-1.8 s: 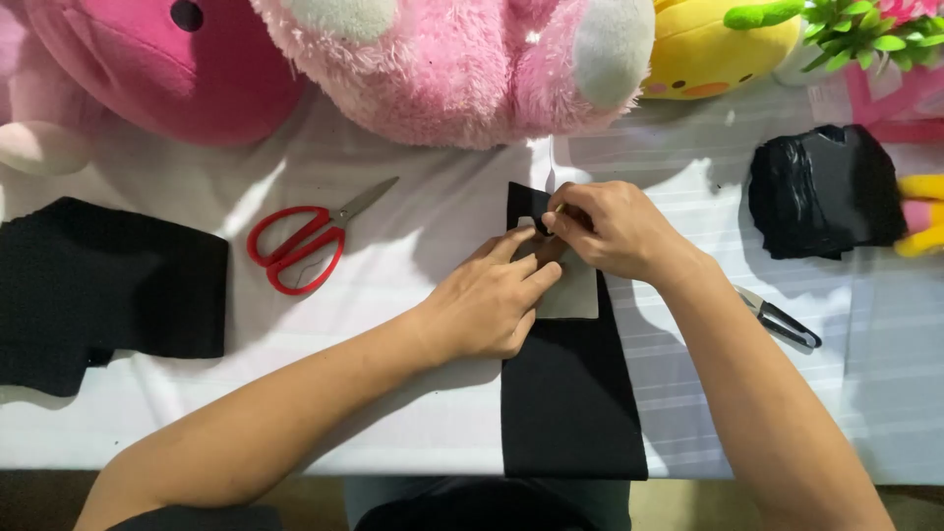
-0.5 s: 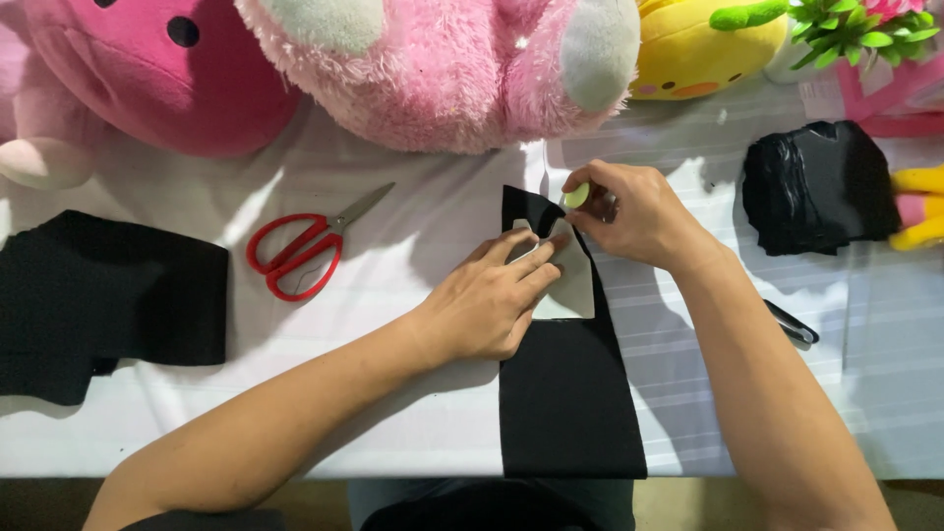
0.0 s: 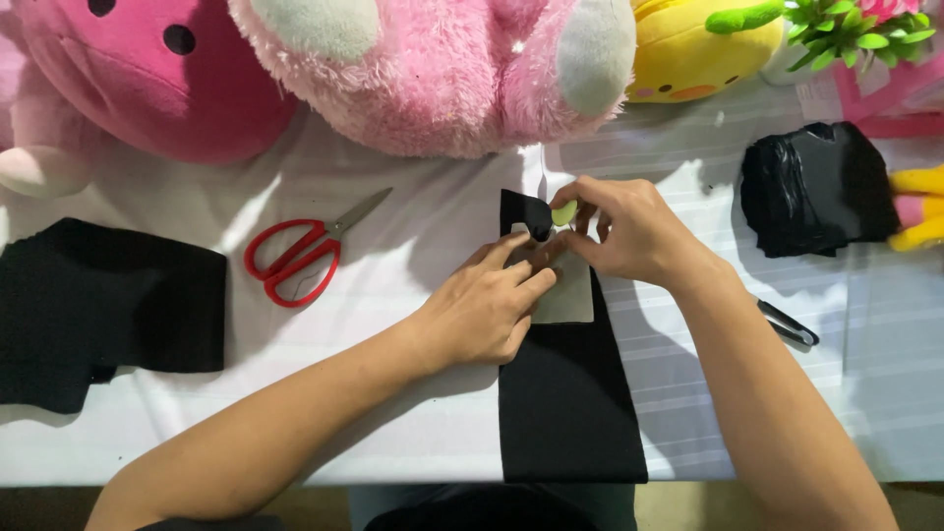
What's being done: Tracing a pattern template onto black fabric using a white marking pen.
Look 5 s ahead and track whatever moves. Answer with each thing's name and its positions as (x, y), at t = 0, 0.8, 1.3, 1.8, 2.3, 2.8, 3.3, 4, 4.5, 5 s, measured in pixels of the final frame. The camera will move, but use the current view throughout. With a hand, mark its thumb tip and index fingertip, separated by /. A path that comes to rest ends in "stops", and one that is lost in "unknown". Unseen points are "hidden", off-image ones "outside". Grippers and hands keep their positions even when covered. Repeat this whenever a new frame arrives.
round yellow-green tailor's chalk: (563, 212) (568, 230) stops
left hand: (521, 310)/(550, 281) (520, 310)/(551, 283) (512, 311)/(536, 285) (524, 305)/(541, 252) (522, 283)/(532, 254) (520, 285)/(534, 246) (534, 275)/(528, 229) (521, 289)/(531, 244) (519, 291)/(529, 242) (520, 290)/(526, 232)
right hand: (565, 239)/(560, 208) (579, 256)/(575, 226) (578, 269)/(572, 218) (582, 271)/(570, 217) (583, 270)/(570, 215) (582, 271)/(572, 216) (585, 269)/(572, 219) (586, 270)/(564, 211) stops

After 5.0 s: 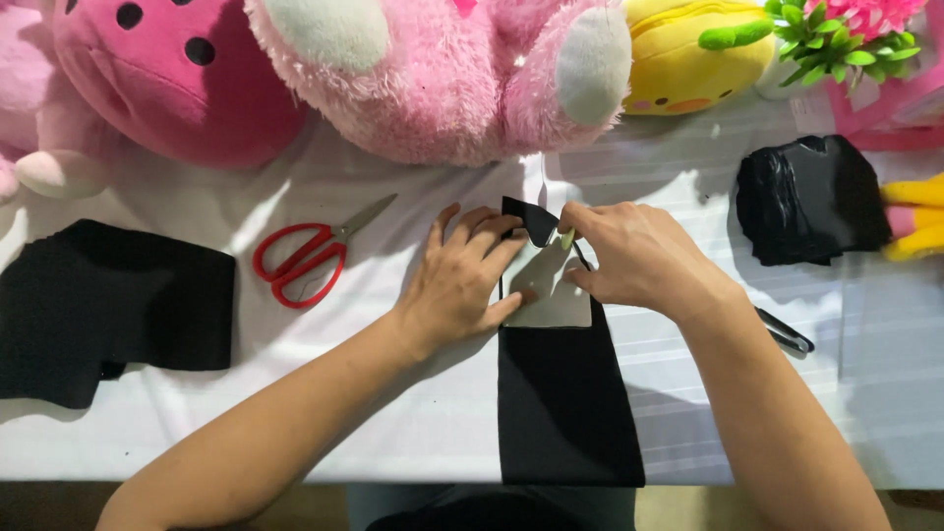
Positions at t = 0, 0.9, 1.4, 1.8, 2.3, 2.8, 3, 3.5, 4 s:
round yellow-green tailor's chalk: (566, 239) (590, 181) (561, 203) (561, 204) (560, 219) (541, 221) stops
right hand: (582, 275)/(562, 216) (586, 189)/(593, 144) (563, 201)/(556, 197) (564, 202)/(558, 196) (554, 220)/(554, 204) (538, 225)/(548, 203) (539, 223)/(549, 207) (539, 222)/(537, 206) (541, 222)/(549, 206)

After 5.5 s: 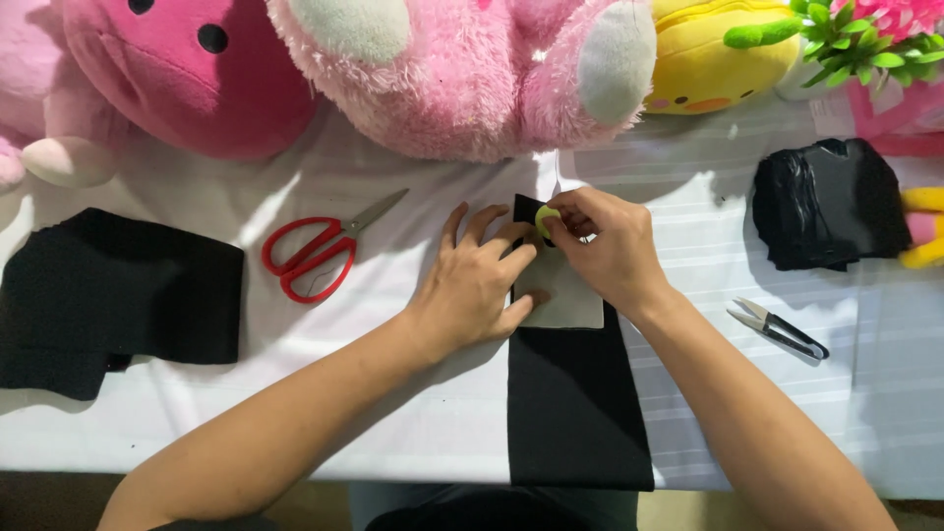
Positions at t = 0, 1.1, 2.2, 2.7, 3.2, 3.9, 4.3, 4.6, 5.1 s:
round yellow-green tailor's chalk: (547, 221) (568, 223) (573, 216) (564, 231) (556, 236) (555, 232) (557, 232) (551, 238) (551, 240)
left hand: (527, 296)/(532, 251) (542, 293)/(542, 246) (546, 292)/(562, 266) (543, 294)/(550, 274) (539, 294)/(527, 286) (545, 293)/(548, 274) (545, 296)/(540, 280) stops
right hand: (549, 215)/(551, 206) (575, 219)/(573, 204) (579, 212)/(578, 199) (577, 221)/(562, 218) (560, 237)/(551, 229) (567, 226)/(559, 219) (567, 230)/(553, 219) (567, 228)/(555, 232) (561, 232)/(555, 241)

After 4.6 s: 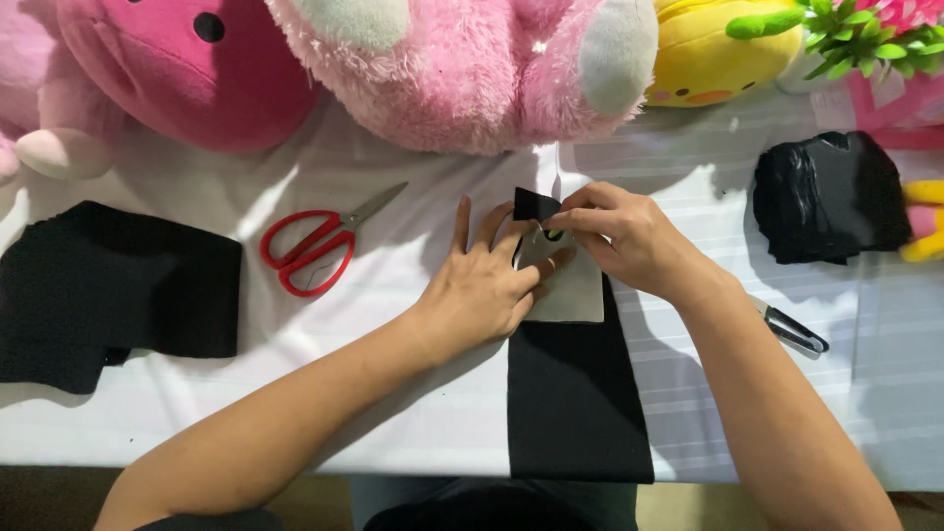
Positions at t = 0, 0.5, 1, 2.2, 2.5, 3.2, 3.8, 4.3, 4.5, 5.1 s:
round yellow-green tailor's chalk: (552, 232) (552, 234) (560, 222) (559, 228) (552, 230) (552, 230) (551, 225) (550, 222) (552, 223) (574, 217)
left hand: (544, 290)/(540, 274) (542, 289)/(537, 275) (542, 290)/(531, 279) (542, 290)/(528, 279) (532, 290)/(523, 283) (542, 290)/(533, 278) (544, 289)/(527, 281) (537, 288)/(527, 280) (537, 288)/(527, 279) (549, 289)/(555, 264)
right hand: (568, 221)/(556, 225) (563, 226)/(556, 235) (573, 217)/(562, 212) (570, 223)/(562, 222) (565, 226)/(557, 225) (564, 225)/(553, 220) (555, 225)/(553, 217) (555, 219)/(554, 213) (558, 221)/(553, 211) (583, 209)/(583, 199)

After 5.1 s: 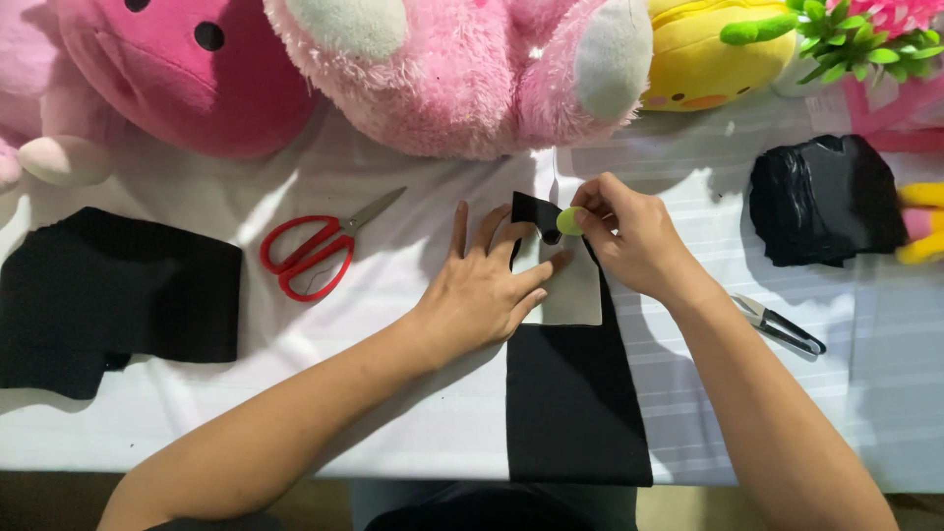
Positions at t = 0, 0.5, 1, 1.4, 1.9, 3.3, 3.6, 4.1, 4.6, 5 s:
round yellow-green tailor's chalk: (571, 221) (567, 221) (566, 225) (564, 227) (564, 227) (576, 203) (574, 193) (540, 199) (547, 197) (536, 202)
left hand: (546, 292)/(552, 268) (545, 289)/(545, 273) (542, 292)/(550, 263) (540, 292)/(537, 248) (541, 293)/(534, 250) (532, 299)/(532, 254) (529, 300)/(532, 253) (525, 302)/(526, 262) stops
right hand: (580, 213)/(580, 203) (580, 213)/(577, 196) (580, 230)/(571, 211) (578, 230)/(568, 212) (579, 230)/(567, 215) (587, 212)/(584, 189) (578, 192)/(582, 179) (547, 197)/(544, 178) (557, 191)/(551, 187) (553, 198)/(546, 194)

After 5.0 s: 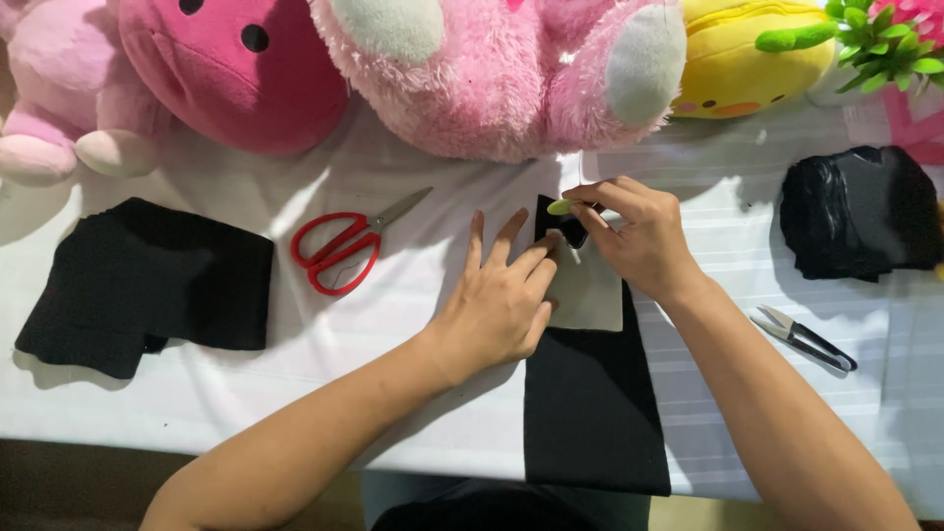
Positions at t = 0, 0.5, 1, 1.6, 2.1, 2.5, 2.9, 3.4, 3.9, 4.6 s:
round yellow-green tailor's chalk: (562, 207) (558, 219) (564, 218) (562, 218) (559, 220) (549, 223) (559, 221) (568, 220) (570, 216) (545, 225)
right hand: (579, 203)/(572, 199) (573, 212)/(566, 212) (577, 209)/(569, 211) (578, 211)/(568, 213) (574, 218)/(567, 216) (563, 215)/(553, 213) (574, 213)/(565, 214) (570, 215)/(569, 213) (575, 210)/(575, 204) (553, 218)/(544, 214)

